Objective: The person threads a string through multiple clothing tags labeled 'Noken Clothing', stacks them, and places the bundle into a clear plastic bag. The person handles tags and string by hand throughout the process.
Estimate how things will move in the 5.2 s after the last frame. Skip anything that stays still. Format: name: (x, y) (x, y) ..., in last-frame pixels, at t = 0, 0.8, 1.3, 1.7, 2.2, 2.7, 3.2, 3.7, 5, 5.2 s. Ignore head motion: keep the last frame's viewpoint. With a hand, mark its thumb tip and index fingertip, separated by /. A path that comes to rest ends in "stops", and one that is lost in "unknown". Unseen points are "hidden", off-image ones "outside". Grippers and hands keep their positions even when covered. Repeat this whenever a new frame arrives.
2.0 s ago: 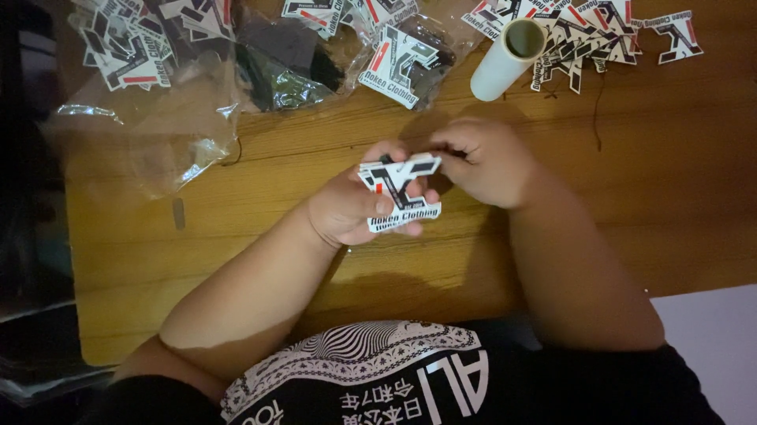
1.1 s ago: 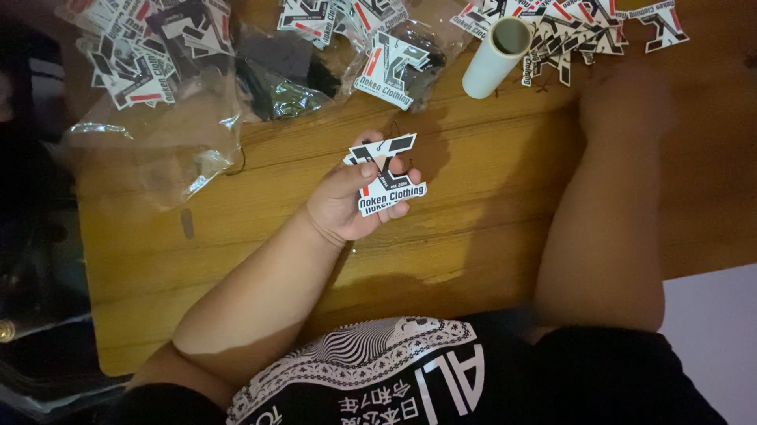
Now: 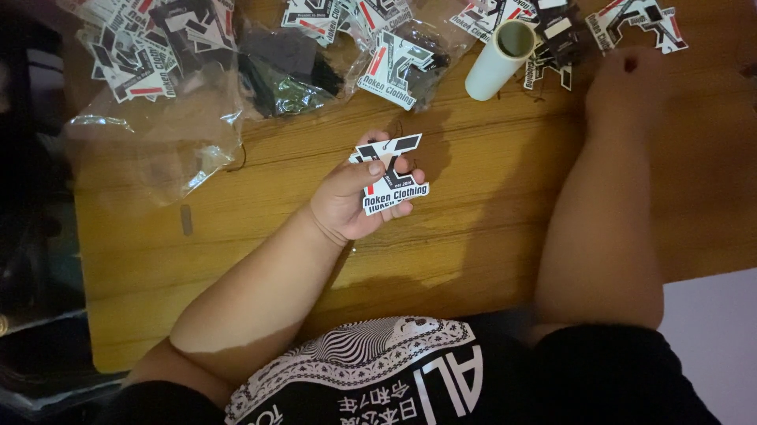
stack of Noken Clothing tags: (390, 175) (390, 175) (389, 176) (390, 177) (382, 162) (396, 193) (393, 197) (383, 186) (394, 198) (395, 196)
single clothing tag with black string: (561, 45) (562, 44) (565, 83) (503, 124) (413, 191) (422, 201) (427, 198) (410, 178) (408, 190) (404, 192)
left hand: (383, 169)/(384, 142) (384, 168)/(384, 144) (385, 167)/(386, 142) (389, 168)/(389, 142) (402, 184)/(391, 154) (410, 220)/(414, 163) (404, 208)/(409, 167) (392, 181)/(393, 151) (398, 169)/(410, 156) (403, 181)/(412, 160)
right hand: (620, 54)/(613, 58) (678, 36)/(668, 35) (725, 36)/(682, 46) (654, 80)/(640, 87) (522, 169)/(502, 167) (488, 132)/(479, 135) (489, 107)/(494, 112) (445, 159)/(421, 150) (419, 177)/(411, 174) (411, 179)/(401, 170)

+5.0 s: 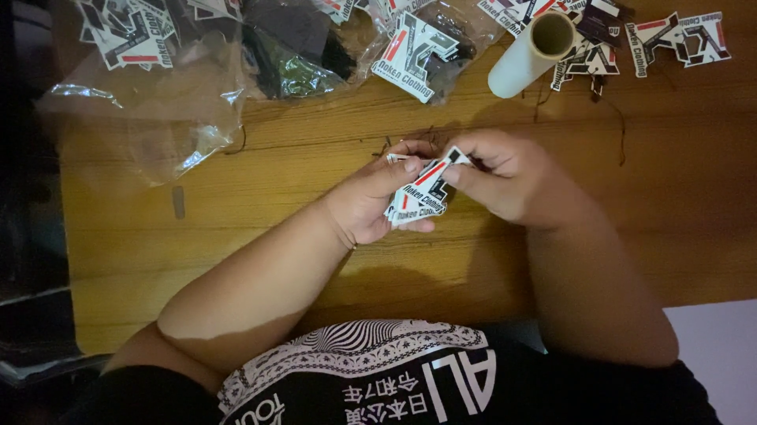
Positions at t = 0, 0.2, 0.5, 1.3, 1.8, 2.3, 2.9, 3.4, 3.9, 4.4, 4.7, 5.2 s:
stack of Noken Clothing tags: (414, 192) (414, 190) (416, 191) (423, 210) (415, 208) (405, 218) (396, 187) (391, 197) (369, 150) stops
single clothing tag with black string: (429, 185) (425, 187) (426, 193) (428, 211) hidden hidden hidden hidden hidden hidden hidden hidden
left hand: (420, 162)/(432, 148) (424, 175)/(433, 152) (431, 194)/(437, 159) (427, 231)/(449, 185) (423, 229)/(441, 175) (412, 179)/(431, 210) (369, 198)/(412, 139) (383, 203)/(411, 138) (387, 153)/(367, 104) (381, 157)/(350, 106) (383, 153)/(354, 106) (389, 159)/(357, 111)
right hand: (444, 173)/(436, 169) (435, 175)/(424, 163) (434, 191)/(428, 164) (453, 178)/(458, 170) (430, 207)/(412, 169) (417, 221)/(392, 183) (390, 221)/(386, 159) (394, 226)/(383, 159) (375, 205)/(388, 108) (389, 179)/(386, 121) (393, 176)/(380, 139) (392, 176)/(386, 153)

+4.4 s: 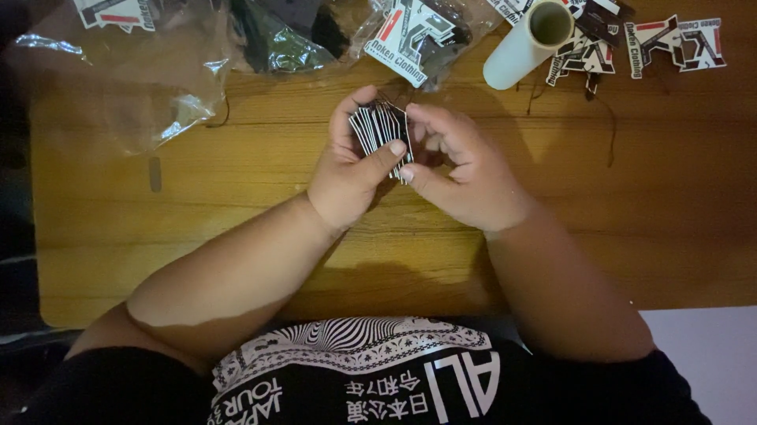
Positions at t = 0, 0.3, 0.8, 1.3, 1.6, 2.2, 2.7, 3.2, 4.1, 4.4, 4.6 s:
left hand: (394, 149)/(366, 95) (395, 145)/(369, 95) (401, 152)/(372, 101) (402, 152)/(373, 102) (403, 152)/(374, 101) (405, 151)/(377, 101) (403, 153)/(375, 103) (388, 156)/(377, 101) (388, 163)/(379, 109) stops
right hand: (402, 172)/(404, 112) (408, 169)/(398, 130) (406, 168)/(403, 144) (404, 177)/(406, 148) (405, 175)/(402, 145) (404, 178)/(401, 146) (400, 177)/(399, 147) (409, 175)/(406, 147) (404, 175)/(412, 152) stops

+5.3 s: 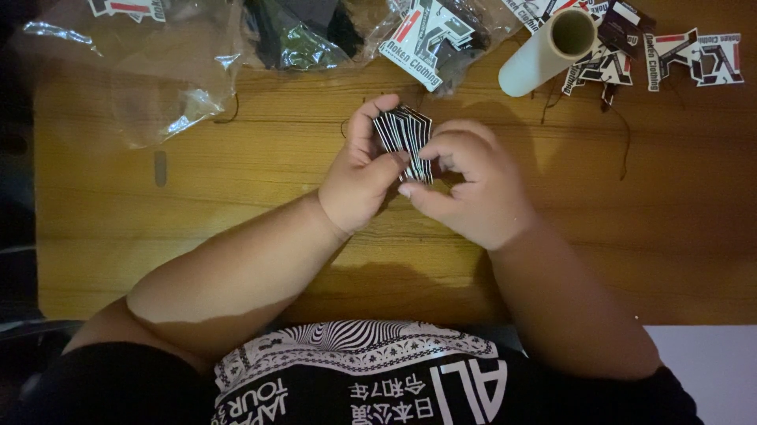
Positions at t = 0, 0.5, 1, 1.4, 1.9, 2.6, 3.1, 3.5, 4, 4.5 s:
stack of Noken Clothing tags: (405, 141) (415, 178) (416, 187) (420, 206) (423, 208) (425, 158) (414, 151) (404, 149) (407, 132) (423, 130)
left hand: (404, 159)/(392, 102) (434, 195)/(456, 136) (426, 194)/(436, 125) (426, 233)/(458, 207) (426, 226)/(456, 208) (438, 185)/(433, 127) (425, 157)/(422, 127) (418, 163)/(412, 132) (390, 141)/(392, 129) (350, 87)/(337, 72)
right hand: (406, 185)/(420, 156) (393, 218)/(408, 125) (409, 207)/(403, 151) (416, 239)/(398, 161) (423, 232)/(403, 185) (437, 183)/(435, 136) (430, 182)/(428, 140) (412, 182)/(417, 143) (410, 162)/(416, 115) (419, 140)/(425, 111)

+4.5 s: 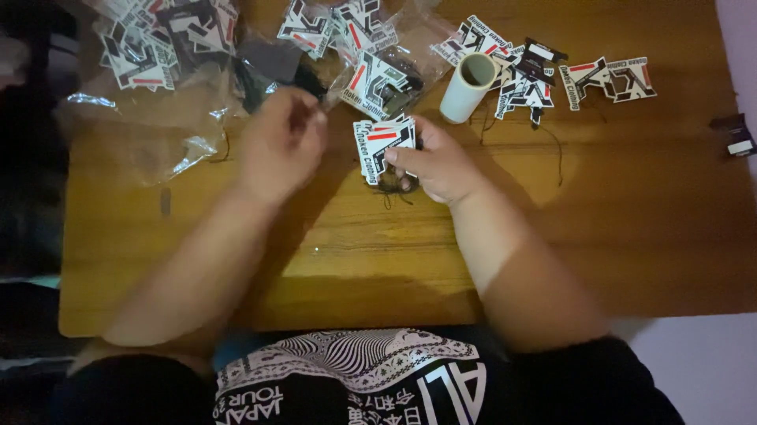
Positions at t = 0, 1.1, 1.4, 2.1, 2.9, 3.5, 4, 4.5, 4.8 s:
stack of Noken Clothing tags: (386, 148) (379, 157) (387, 155) (409, 173) (440, 141) (436, 147) (442, 126) (438, 151) (425, 194)
small clear plastic bag with tags: (306, 27) (289, 2) (271, 33) (349, 156) (352, 138) (346, 143) (359, 163) (362, 162) (358, 157)
left hand: (323, 118)/(313, 107) (289, 2)/outside (262, 59)/(258, 37) (349, 165)/(345, 137) (314, 130)/(280, 107) (307, 138)/(301, 136) (375, 221)/(368, 184) (368, 183)/(363, 169) (382, 204)/(378, 176)
right hand: (382, 155)/(387, 133) (382, 166)/(380, 145) (391, 164)/(386, 141) (414, 190)/(405, 165) (441, 151)/(435, 132) (437, 164)/(418, 130) (435, 139)/(446, 113) (428, 172)/(442, 135) (426, 218)/(410, 186)

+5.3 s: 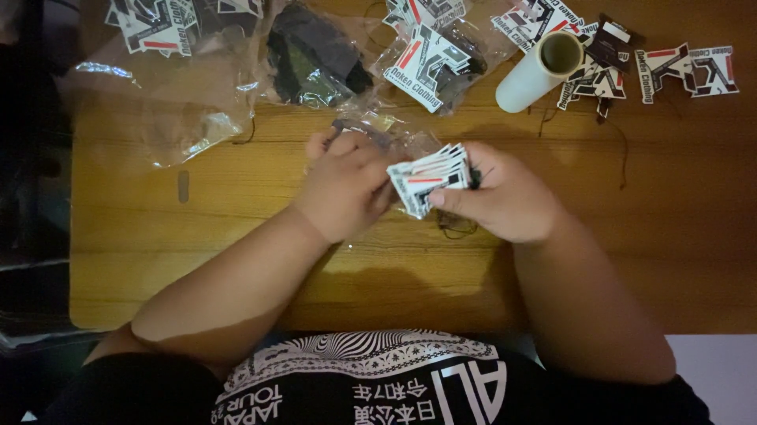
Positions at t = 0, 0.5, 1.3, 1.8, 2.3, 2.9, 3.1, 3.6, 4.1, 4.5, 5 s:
stack of Noken Clothing tags: (429, 178) (437, 179) (429, 171) (428, 174) (424, 175) (427, 171) (426, 170) (428, 174) (422, 170) (413, 181) (415, 198)
small clear plastic bag with tags: (381, 148) (384, 150) (382, 148) (379, 146) (382, 148) (383, 146) (381, 147) (383, 146) (380, 153) (371, 160) (379, 162)
left hand: (392, 185)/(401, 161) (380, 159)/(374, 147) (408, 192)/(405, 154) (400, 181)/(404, 156) (403, 191)/(405, 154) (389, 175)/(383, 153) (387, 165)/(383, 162) (390, 173)/(393, 165) (397, 171)/(369, 121) (391, 167)/(380, 153) (388, 169)/(386, 168)
right hand: (436, 201)/(429, 173) (439, 198)/(442, 160) (430, 191)/(432, 151) (424, 202)/(428, 152) (439, 195)/(438, 158) (438, 188)/(441, 154) (436, 189)/(441, 158) (437, 183)/(436, 166) (431, 163)/(434, 167) (421, 178)/(421, 172) (423, 204)/(423, 194)

